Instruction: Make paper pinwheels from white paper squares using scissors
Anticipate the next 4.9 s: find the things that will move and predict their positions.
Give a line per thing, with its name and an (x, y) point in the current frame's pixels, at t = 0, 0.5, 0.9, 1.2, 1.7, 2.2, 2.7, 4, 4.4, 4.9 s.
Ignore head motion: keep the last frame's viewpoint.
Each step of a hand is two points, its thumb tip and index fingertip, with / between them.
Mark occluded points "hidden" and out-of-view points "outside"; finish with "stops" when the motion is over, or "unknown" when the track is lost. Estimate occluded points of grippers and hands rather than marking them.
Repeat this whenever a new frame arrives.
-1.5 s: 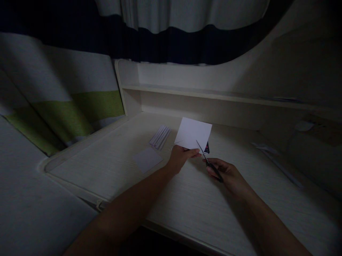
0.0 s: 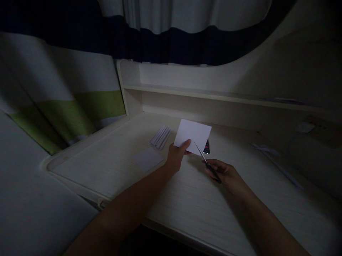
white paper square with diagonal cuts: (193, 136) (185, 134) (206, 154) (207, 159) (208, 157) (209, 162) (217, 150) (190, 133) stops
black-handled scissors: (207, 164) (209, 166) (236, 150) (225, 156) (226, 156) (226, 157) (239, 151) (208, 164) stops
left hand: (191, 141)/(190, 138) (184, 137)/(182, 135) (202, 157)/(200, 155) (203, 161)/(202, 158) (202, 157)/(201, 151) (201, 154)/(202, 153) (210, 165)/(210, 159) (197, 147)/(195, 148) stops
right hand: (205, 170)/(203, 163) (206, 171)/(205, 165) (227, 155)/(229, 150) (217, 163)/(221, 152) (217, 162)/(222, 153) (218, 162)/(224, 153) (228, 156)/(237, 151) (207, 167)/(203, 163) stops

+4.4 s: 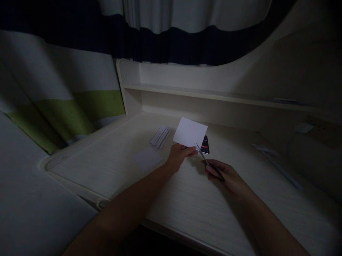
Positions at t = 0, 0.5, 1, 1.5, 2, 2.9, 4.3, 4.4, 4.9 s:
left hand: (198, 148)/(196, 148) (199, 148)/(198, 148) (198, 148)/(197, 148) (199, 148)/(197, 149) (200, 150)/(198, 149) (201, 150)/(199, 149) (194, 143)/(193, 145) stops

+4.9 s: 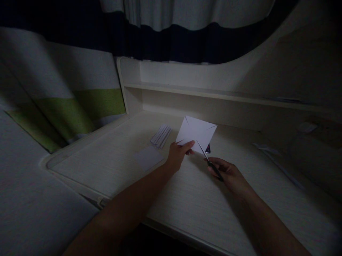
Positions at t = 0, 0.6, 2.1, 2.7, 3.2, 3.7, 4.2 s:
white paper square with diagonal cuts: (196, 134) (196, 135) (195, 134) (185, 134) (180, 132) (175, 128) (177, 132)
black-handled scissors: (209, 161) (209, 162) (209, 163) (206, 162) (195, 164) (194, 169) (187, 169)
left hand: (194, 142)/(193, 145) (194, 142)/(193, 145) (193, 142)/(192, 142) (186, 140)/(185, 142) (180, 138)/(178, 139) (175, 135)/(174, 136) (178, 138)/(176, 140)
right hand: (207, 168)/(205, 161) (207, 168)/(204, 161) (206, 169)/(204, 162) (212, 170)/(208, 161) (203, 171)/(197, 161) (198, 174)/(198, 172) (189, 171)/(190, 173)

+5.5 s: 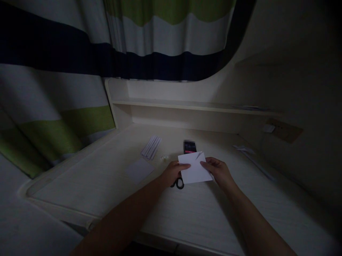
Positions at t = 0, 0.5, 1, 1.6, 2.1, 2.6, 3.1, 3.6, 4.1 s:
left hand: (191, 166)/(192, 164) (189, 167)/(191, 163) (189, 166)/(191, 162) (191, 168)/(192, 164) (191, 170)/(191, 166) (194, 174)/(193, 169) (190, 167)/(190, 164) (190, 165)/(191, 163) (191, 168)/(191, 163)
right hand: (201, 162)/(203, 163) (201, 167)/(196, 163) (199, 170)/(192, 163) (198, 171)/(191, 163) (198, 163)/(198, 166) (193, 170)/(195, 169) (199, 164)/(198, 160) (199, 170)/(195, 162) (195, 172)/(192, 163)

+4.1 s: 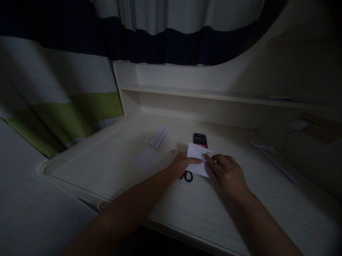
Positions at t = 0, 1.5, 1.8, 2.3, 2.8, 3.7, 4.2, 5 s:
white paper square with diagonal cuts: (200, 159) (202, 157) (201, 157) (202, 157) (202, 158) (206, 162) (206, 167) (206, 177)
left hand: (203, 161)/(203, 157) (200, 157)/(201, 155) (201, 159)/(202, 157) (202, 156)/(204, 157) (203, 160)/(203, 156) (204, 164)/(203, 163) (206, 168)/(204, 167) (206, 176)/(205, 174)
right hand: (208, 166)/(204, 156) (212, 159)/(211, 152) (211, 164)/(206, 154) (214, 164)/(205, 154) (209, 163)/(210, 154) (206, 161)/(209, 163) (227, 151)/(222, 151) (210, 164)/(209, 163)

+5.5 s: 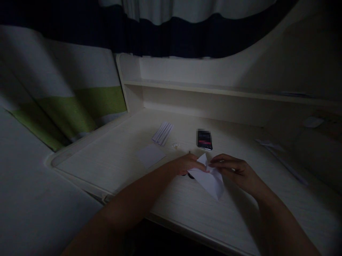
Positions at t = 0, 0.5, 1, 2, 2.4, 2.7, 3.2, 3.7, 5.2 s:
white paper square with diagonal cuts: (208, 175) (208, 174) (209, 174) (210, 176) (209, 159) (207, 157) (205, 156) (205, 157) (208, 160)
left hand: (208, 172)/(205, 171) (206, 171)/(206, 169) (209, 173)/(207, 171) (210, 173)/(209, 171) (207, 159)/(206, 158) (206, 156)/(205, 156) (206, 156)/(205, 155) (207, 157)/(207, 156) (207, 160)/(206, 159)
right hand: (218, 169)/(210, 167) (218, 168)/(210, 168) (212, 170)/(210, 168) (211, 169)/(209, 165) (232, 149)/(231, 147) (218, 157)/(216, 155) (217, 163)/(209, 154) (217, 164)/(209, 155) (217, 158)/(214, 157)

